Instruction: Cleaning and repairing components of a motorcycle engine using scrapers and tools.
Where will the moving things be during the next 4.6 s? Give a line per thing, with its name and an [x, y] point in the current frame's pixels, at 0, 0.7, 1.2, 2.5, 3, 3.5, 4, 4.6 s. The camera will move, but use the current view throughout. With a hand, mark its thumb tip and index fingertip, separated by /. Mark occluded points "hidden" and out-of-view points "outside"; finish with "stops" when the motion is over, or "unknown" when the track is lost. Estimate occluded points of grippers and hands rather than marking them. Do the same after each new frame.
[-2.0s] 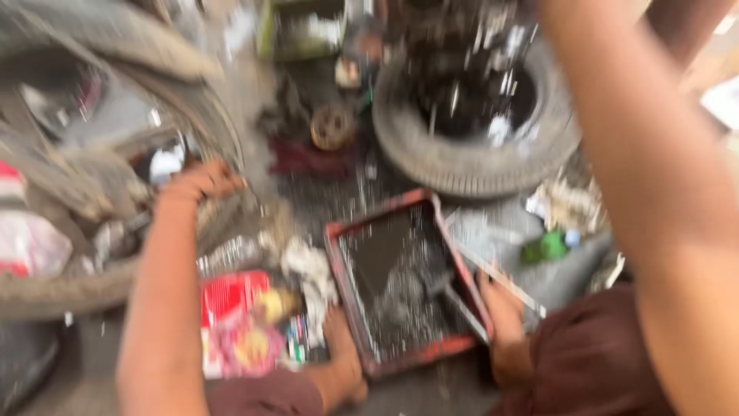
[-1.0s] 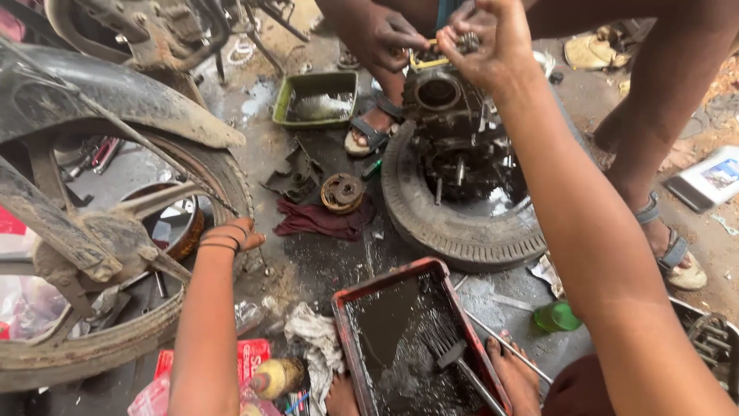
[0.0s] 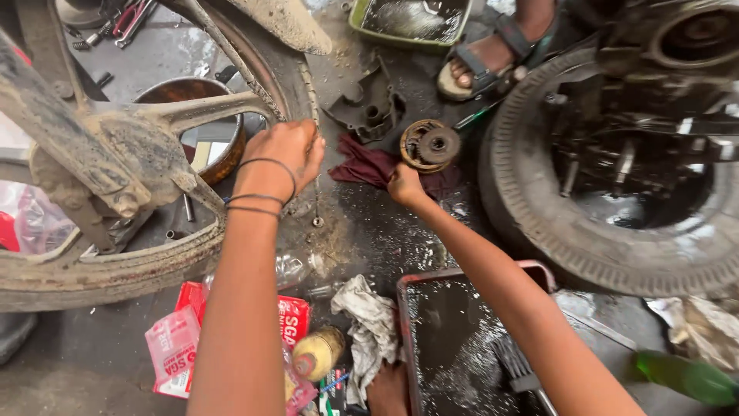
long T-handle socket wrench: [598, 328] [598, 328] [598, 328] outside outside hidden outside hidden
left hand: [319, 143]/[306, 142] [332, 156]/[313, 160] [339, 182]/[320, 176] [318, 169]/[306, 160] [355, 196]/[354, 186] [366, 168]/[358, 156] [387, 134]/[367, 124] [440, 79]/[444, 44]
right hand: [394, 178]/[393, 173] [425, 209]/[424, 170] [666, 398]/[651, 360] outside outside unknown

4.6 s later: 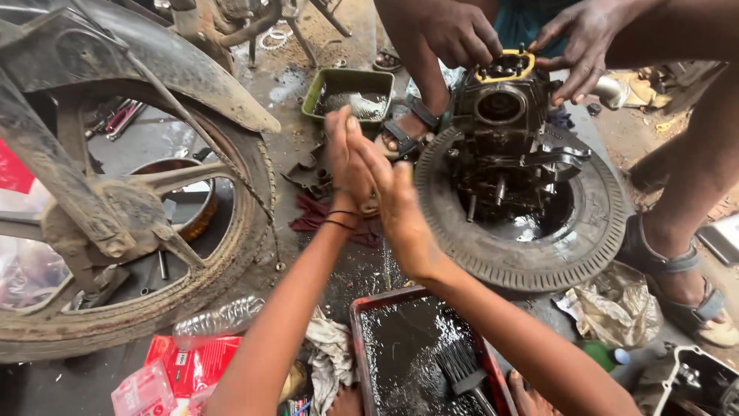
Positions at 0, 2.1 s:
left hand: [348, 122]/[350, 107] outside

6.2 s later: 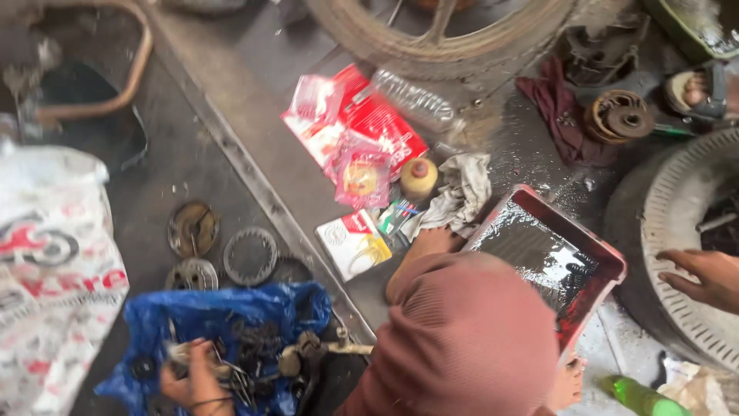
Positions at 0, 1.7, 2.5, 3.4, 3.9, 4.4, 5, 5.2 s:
metal oil pump with yellow face: [185, 361] hidden hidden hidden hidden hidden outside outside
steel T-handle wrench with dark crossbar: hidden hidden hidden [430, 23] [449, 59] outside outside outside
left hand: [200, 343]/[190, 348] [432, 11]/[431, 2] [415, 11]/[410, 16] [406, 64]/[397, 67] [415, 105]/[417, 98] [713, 104]/[706, 97] outside outside

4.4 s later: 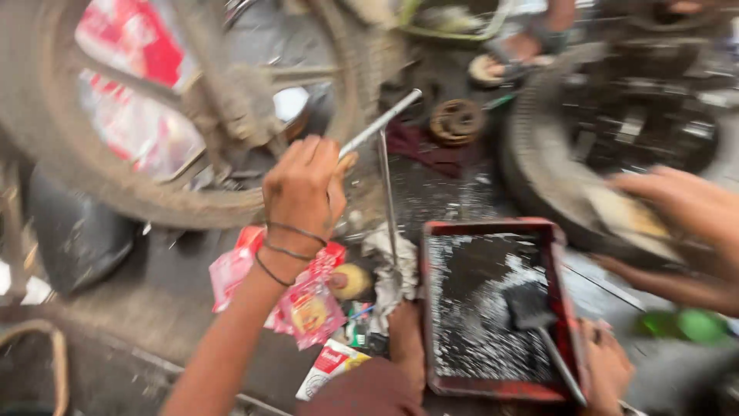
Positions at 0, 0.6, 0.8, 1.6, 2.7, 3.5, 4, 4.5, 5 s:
metal oil pump with yellow face: hidden [635, 229] [616, 236] outside [485, 240] [504, 256] [499, 263] [507, 263] [511, 273]
steel T-handle wrench with dark crossbar: [382, 139] outside outside outside [658, 245] [618, 325] [607, 293] [656, 309] [618, 309]
left hand: [342, 165]/[331, 164] [683, 130]/[643, 154] [681, 140]/[634, 158] outside [461, 216]/[493, 216] [476, 221]/[511, 232] [471, 226]/[528, 226] [474, 221]/[542, 234] [480, 224]/[553, 242]

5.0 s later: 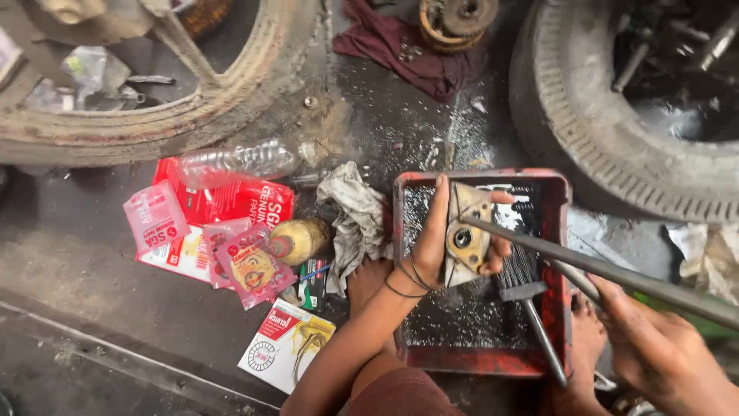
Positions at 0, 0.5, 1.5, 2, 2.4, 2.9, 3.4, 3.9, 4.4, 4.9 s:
red tray of dirty solvent: [483, 277] [483, 277] [483, 277] [483, 277] [483, 277] [483, 277] [483, 277] [483, 277] [444, 166] [454, 156]
metal oil pump with yellow face: [466, 235] [454, 227] [450, 243] [394, 274] [365, 274] [378, 261] [403, 279] [396, 276] [367, 193] [362, 218]
steel T-handle wrench with dark crossbar: [577, 266] [614, 282] [558, 276] [619, 220] [582, 245] [644, 252] [566, 235] [548, 187] [579, 199] [621, 210]
left hand: [435, 176]/[517, 200] [424, 176]/[484, 178] [419, 190]/[493, 213] [391, 259]/[414, 246] [365, 273]/[368, 253] [393, 274]/[386, 253] [416, 296]/[408, 266] [413, 289]/[400, 259] [387, 198]/[362, 174] [377, 229]/[350, 203]
right hand: [625, 333]/[615, 287] [613, 310]/[616, 274] [585, 326]/[581, 294] [563, 319]/[570, 300] [596, 311]/[597, 298] [561, 308]/[557, 295] [577, 278]/[582, 268] [570, 242]/[568, 232] [527, 122]/[523, 120] [593, 180]/[596, 168]

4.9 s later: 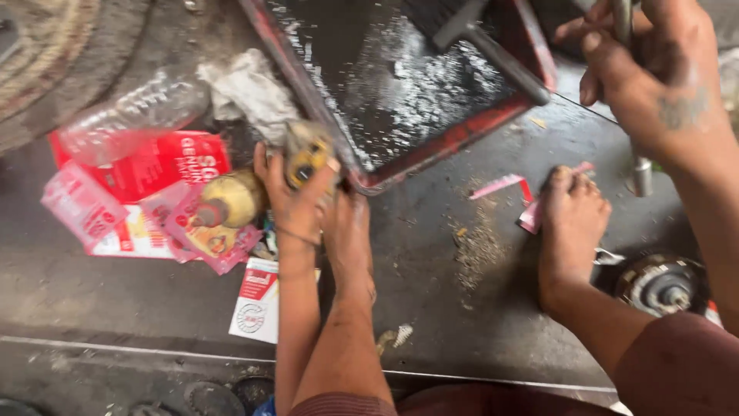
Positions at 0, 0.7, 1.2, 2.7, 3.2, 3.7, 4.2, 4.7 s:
metal oil pump with yellow face: [307, 156] [442, 313] [510, 208] [487, 159] [486, 166] [491, 158] [486, 164] [496, 152]
steel T-handle wrench with dark crossbar: [629, 81] outside outside [589, 195] [596, 196] [621, 187] [590, 162] [631, 169]
dirty white rag: [252, 92] [537, 245] [542, 172] stops
left hand: [329, 165]/[288, 141] [444, 362]/[454, 277] [504, 222]/[515, 180] [493, 181]/[460, 163] [484, 185]/[463, 167] [479, 177]/[461, 158] [478, 180]/[455, 166] [481, 181]/[459, 169]
right hand: [590, 41]/[594, 21] outside outside [538, 208]/[541, 197] [488, 216]/[486, 204] [483, 213]/[488, 199] [487, 220]/[477, 205] [490, 219]/[477, 206]

